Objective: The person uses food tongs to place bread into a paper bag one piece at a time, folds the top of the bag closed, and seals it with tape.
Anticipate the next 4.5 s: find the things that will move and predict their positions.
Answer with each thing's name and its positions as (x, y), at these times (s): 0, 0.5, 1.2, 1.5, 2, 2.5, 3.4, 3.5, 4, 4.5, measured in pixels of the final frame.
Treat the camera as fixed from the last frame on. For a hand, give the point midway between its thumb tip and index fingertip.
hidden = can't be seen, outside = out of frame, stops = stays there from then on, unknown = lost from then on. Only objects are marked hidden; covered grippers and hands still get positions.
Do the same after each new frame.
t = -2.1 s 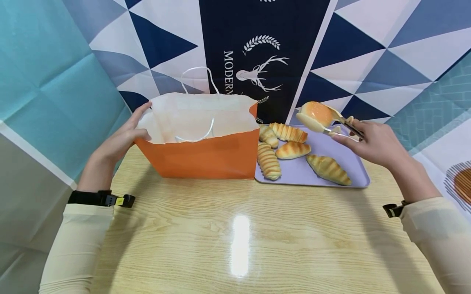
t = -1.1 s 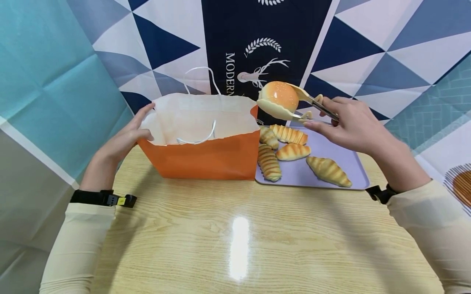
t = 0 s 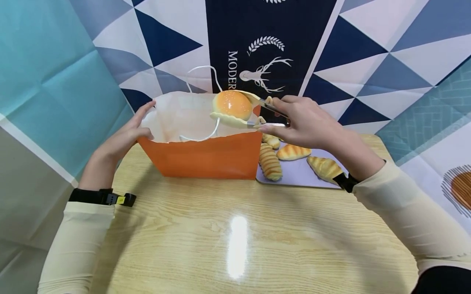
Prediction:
cream-tipped metal tongs: (259, 114) (256, 117) (278, 116) (300, 118) (321, 128) (328, 130) (319, 137) (319, 137) stops
round golden bun: (233, 106) (230, 114) (230, 132) stops
right hand: (272, 116) (268, 118) (290, 121) (314, 128) (335, 136) (340, 134) (327, 137) stops

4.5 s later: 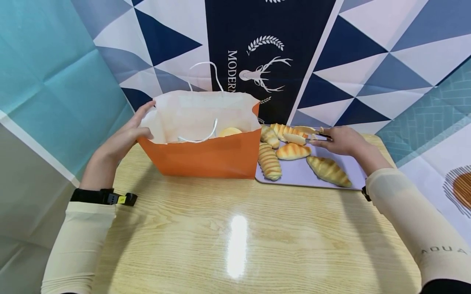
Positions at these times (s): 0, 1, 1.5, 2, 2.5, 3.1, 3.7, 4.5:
cream-tipped metal tongs: (314, 137) (319, 133) (322, 123) (319, 111) (315, 98) (293, 94) (262, 99) (237, 108)
long orange ridged bread: (289, 133) (289, 127) (288, 117) (280, 102) (270, 87) (242, 86) (214, 99) (195, 111)
right hand: (324, 136) (331, 132) (334, 125) (334, 112) (331, 104) (309, 97) (275, 101) (253, 109)

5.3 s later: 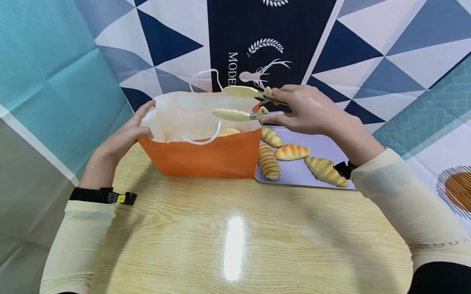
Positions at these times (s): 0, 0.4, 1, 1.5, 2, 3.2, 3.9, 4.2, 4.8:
cream-tipped metal tongs: (260, 105) (288, 105) (323, 122) (329, 140) (326, 151) (316, 154) (316, 154) (319, 150) (321, 126)
oval orange-striped bread: (292, 152) (292, 152) (292, 152) (292, 152) (292, 152) (292, 152) (291, 151) (291, 146) (289, 118)
right hand: (274, 107) (304, 107) (337, 125) (342, 142) (339, 153) (328, 154) (329, 155) (332, 150) (337, 126)

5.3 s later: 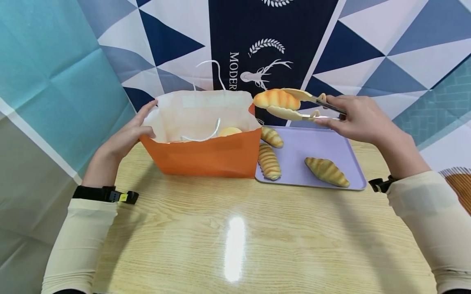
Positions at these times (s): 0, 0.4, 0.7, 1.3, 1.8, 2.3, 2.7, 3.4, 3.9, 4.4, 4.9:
cream-tipped metal tongs: (312, 108) (305, 101) (289, 98) (262, 102) (259, 109) (265, 107) (289, 101) (319, 112) (313, 126) (303, 137) (293, 141)
oval orange-striped bread: (277, 100) (267, 93) (251, 92) (226, 99) (224, 107) hidden hidden hidden hidden hidden hidden
right hand: (330, 110) (321, 103) (305, 99) (277, 102) (271, 107) (281, 107) (304, 103) (333, 113) (326, 126) (315, 138) (305, 144)

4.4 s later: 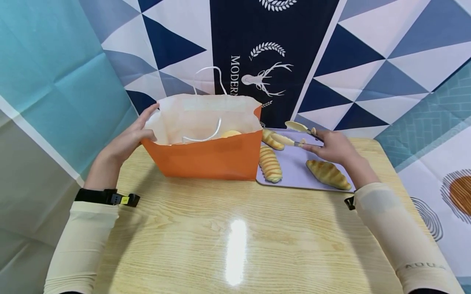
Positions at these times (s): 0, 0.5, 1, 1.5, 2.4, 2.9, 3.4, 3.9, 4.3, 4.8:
cream-tipped metal tongs: (304, 139) (294, 143) (288, 144) (289, 144) (303, 124) (303, 112) (298, 103) (281, 103) (266, 108) (258, 113)
small pale croissant: (272, 140) (272, 140) (272, 140) (272, 139) (277, 112) (275, 96) (264, 83) (241, 86) (226, 96) (219, 104)
right hand: (316, 140) (307, 146) (301, 147) (301, 146) (315, 126) (317, 117) (313, 105) (296, 105) (282, 108) (273, 114)

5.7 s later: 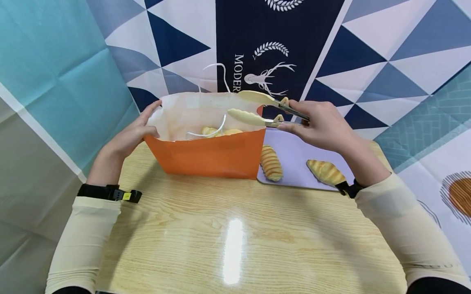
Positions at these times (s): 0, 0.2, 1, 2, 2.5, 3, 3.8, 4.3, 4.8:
cream-tipped metal tongs: (275, 114) (290, 118) (317, 150) (300, 181) (298, 181) (296, 180) (299, 174) (309, 160) (321, 136)
brown-striped ridged bread: (271, 163) (271, 163) (271, 163) (271, 163) (271, 163) (271, 163) (274, 160) (282, 140) (290, 112)
right hand: (290, 115) (304, 119) (330, 153) (311, 181) (308, 183) (307, 183) (310, 178) (321, 164) (334, 145)

